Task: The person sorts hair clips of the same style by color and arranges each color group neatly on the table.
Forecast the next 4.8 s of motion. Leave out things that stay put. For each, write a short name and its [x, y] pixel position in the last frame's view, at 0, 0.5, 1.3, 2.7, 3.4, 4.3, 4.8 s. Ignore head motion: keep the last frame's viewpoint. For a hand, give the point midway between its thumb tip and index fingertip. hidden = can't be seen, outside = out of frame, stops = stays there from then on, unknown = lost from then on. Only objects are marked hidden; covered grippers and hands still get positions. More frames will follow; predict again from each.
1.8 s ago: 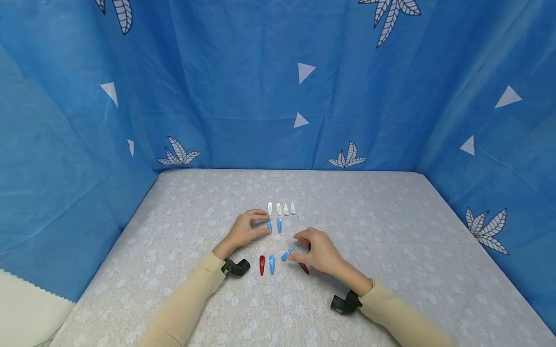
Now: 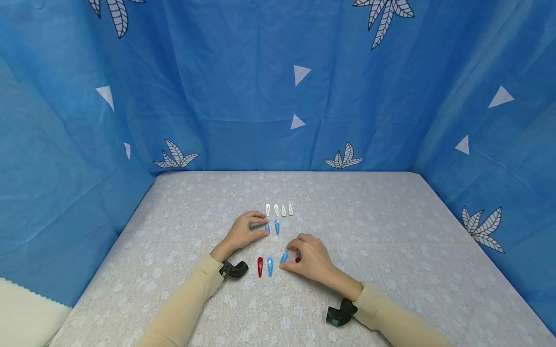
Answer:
blue hair clip: [284, 256] [287, 252] [292, 228] [286, 225] stops
right hand: [283, 261] [285, 255] [289, 230] [284, 226] [283, 227] [286, 228] [279, 243]

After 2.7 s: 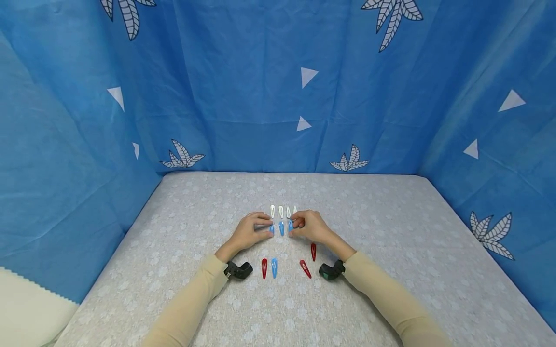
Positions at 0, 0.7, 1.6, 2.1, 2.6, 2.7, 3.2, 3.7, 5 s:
right hand: [289, 228] [288, 229] [291, 230] [284, 244] [273, 264] [272, 266] [270, 272] [270, 273] [272, 269]

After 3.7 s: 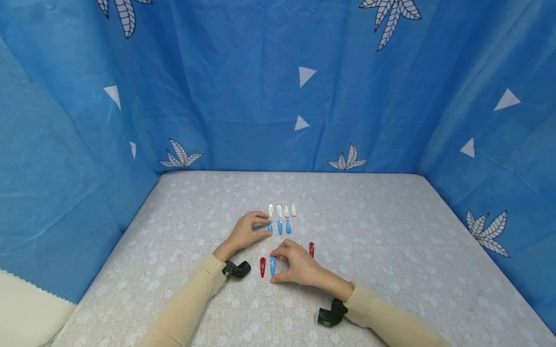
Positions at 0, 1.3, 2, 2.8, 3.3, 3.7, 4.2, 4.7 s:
blue hair clip: [273, 266] [275, 264] [290, 243] [296, 224] stops
right hand: [268, 272] [271, 268] [287, 244] [294, 227] stops

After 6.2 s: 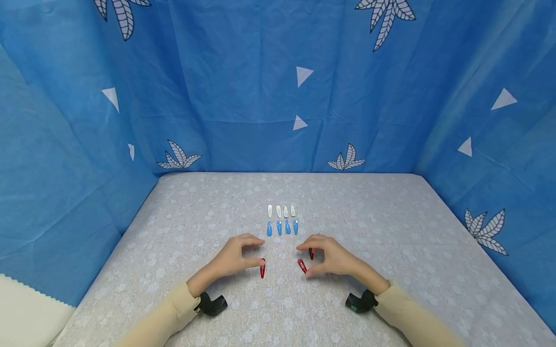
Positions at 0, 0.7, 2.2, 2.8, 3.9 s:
red hair clip: [262, 268] [262, 266] [263, 267] [269, 251] [269, 247]
red hair clip: [302, 266] [302, 266] [304, 264] [292, 247] [281, 247]
left hand: [264, 255] [263, 272] [264, 272] [270, 255] [271, 250]
right hand: [300, 265] [299, 273] [299, 270] [288, 251] [276, 251]

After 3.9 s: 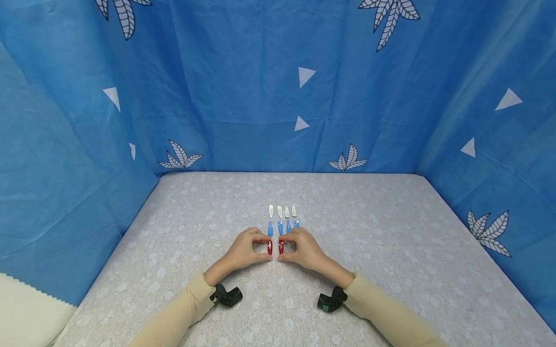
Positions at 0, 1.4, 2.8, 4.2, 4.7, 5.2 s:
right hand: [276, 252] [279, 251] [311, 252] [310, 254] [310, 251] [303, 246]

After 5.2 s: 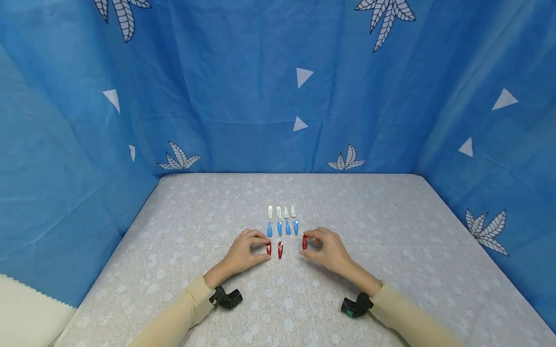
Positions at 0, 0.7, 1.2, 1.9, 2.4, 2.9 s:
red hair clip: [305, 243] [294, 240] [291, 243] [291, 245] [290, 246] hidden
right hand: [302, 246] [290, 243] [288, 246] stops

